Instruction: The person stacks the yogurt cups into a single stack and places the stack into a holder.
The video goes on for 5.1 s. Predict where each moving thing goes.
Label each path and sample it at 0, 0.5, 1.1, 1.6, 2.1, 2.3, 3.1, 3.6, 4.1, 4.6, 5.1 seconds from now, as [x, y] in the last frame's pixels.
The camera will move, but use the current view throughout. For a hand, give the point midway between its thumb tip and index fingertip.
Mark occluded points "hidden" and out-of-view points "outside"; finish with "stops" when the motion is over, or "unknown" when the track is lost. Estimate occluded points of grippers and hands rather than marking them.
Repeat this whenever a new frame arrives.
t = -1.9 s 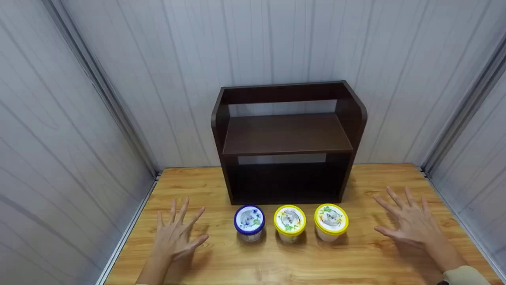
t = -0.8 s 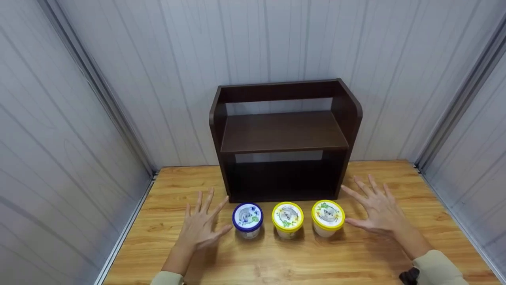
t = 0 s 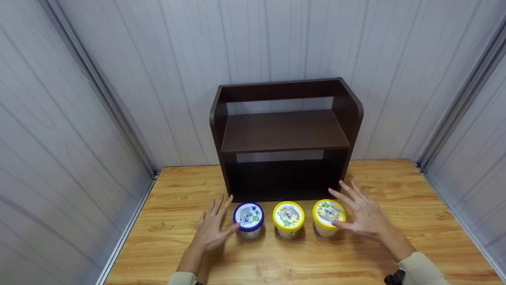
yogurt cup with yellow lid: [328, 218] [328, 218] [328, 218] [329, 218] [328, 217] [328, 217] [329, 207] [325, 195] [316, 187] [304, 185] [290, 189]
left hand: [233, 209] [240, 212] [242, 214] stops
right hand: [328, 206] [327, 208] [324, 211] [324, 214] [323, 214] [323, 214] [325, 205] [320, 193] [311, 186] [299, 183] [286, 186]

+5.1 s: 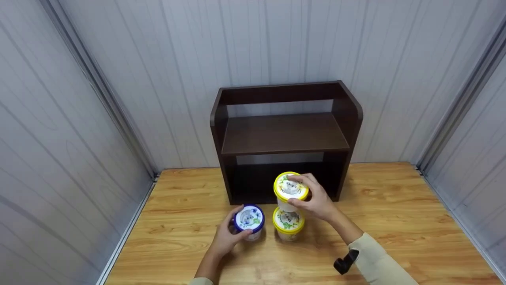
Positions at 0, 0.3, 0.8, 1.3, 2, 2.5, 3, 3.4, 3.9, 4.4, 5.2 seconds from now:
yogurt cup with yellow lid: [290, 191] [283, 192] [269, 196] [260, 199] [252, 206] [248, 208] stops
right hand: [286, 188] [278, 190] [265, 194] [255, 196] [248, 204] [245, 206] [245, 205] [254, 201] [272, 197] [284, 202] [285, 218]

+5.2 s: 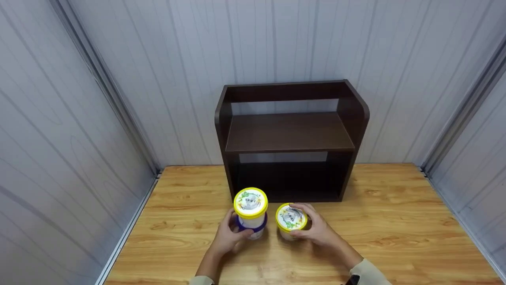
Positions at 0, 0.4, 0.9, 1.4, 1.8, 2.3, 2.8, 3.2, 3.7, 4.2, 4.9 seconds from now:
yogurt cup with yellow lid: [291, 221] [291, 221] [291, 219] [291, 207] [289, 196] [286, 182] [279, 173] [272, 172] [263, 176] [255, 184] [250, 189]
right hand: [288, 217] [288, 219] [288, 217] [289, 206] [286, 195] [283, 181] [276, 173] [270, 171] [261, 173] [252, 180] [248, 185]

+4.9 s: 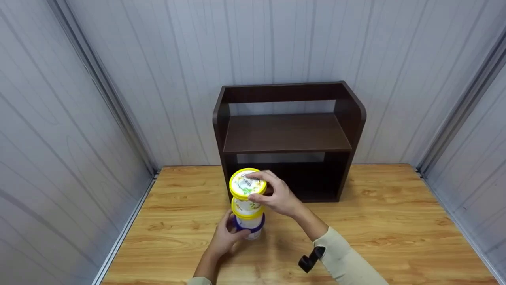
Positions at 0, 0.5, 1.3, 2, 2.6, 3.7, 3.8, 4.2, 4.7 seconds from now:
left hand: [241, 217] [241, 216] [241, 217] [241, 217] [241, 217] [241, 216] [240, 215] [235, 214] [222, 196]
right hand: [246, 185] [247, 183] [264, 190] [264, 210] [260, 217] [257, 215] stops

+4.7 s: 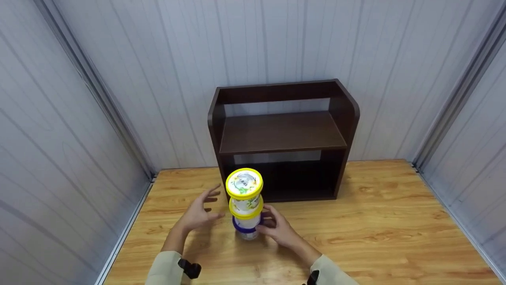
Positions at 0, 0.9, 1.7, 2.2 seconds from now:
left hand: [220, 198] [203, 161] [208, 137] [211, 129]

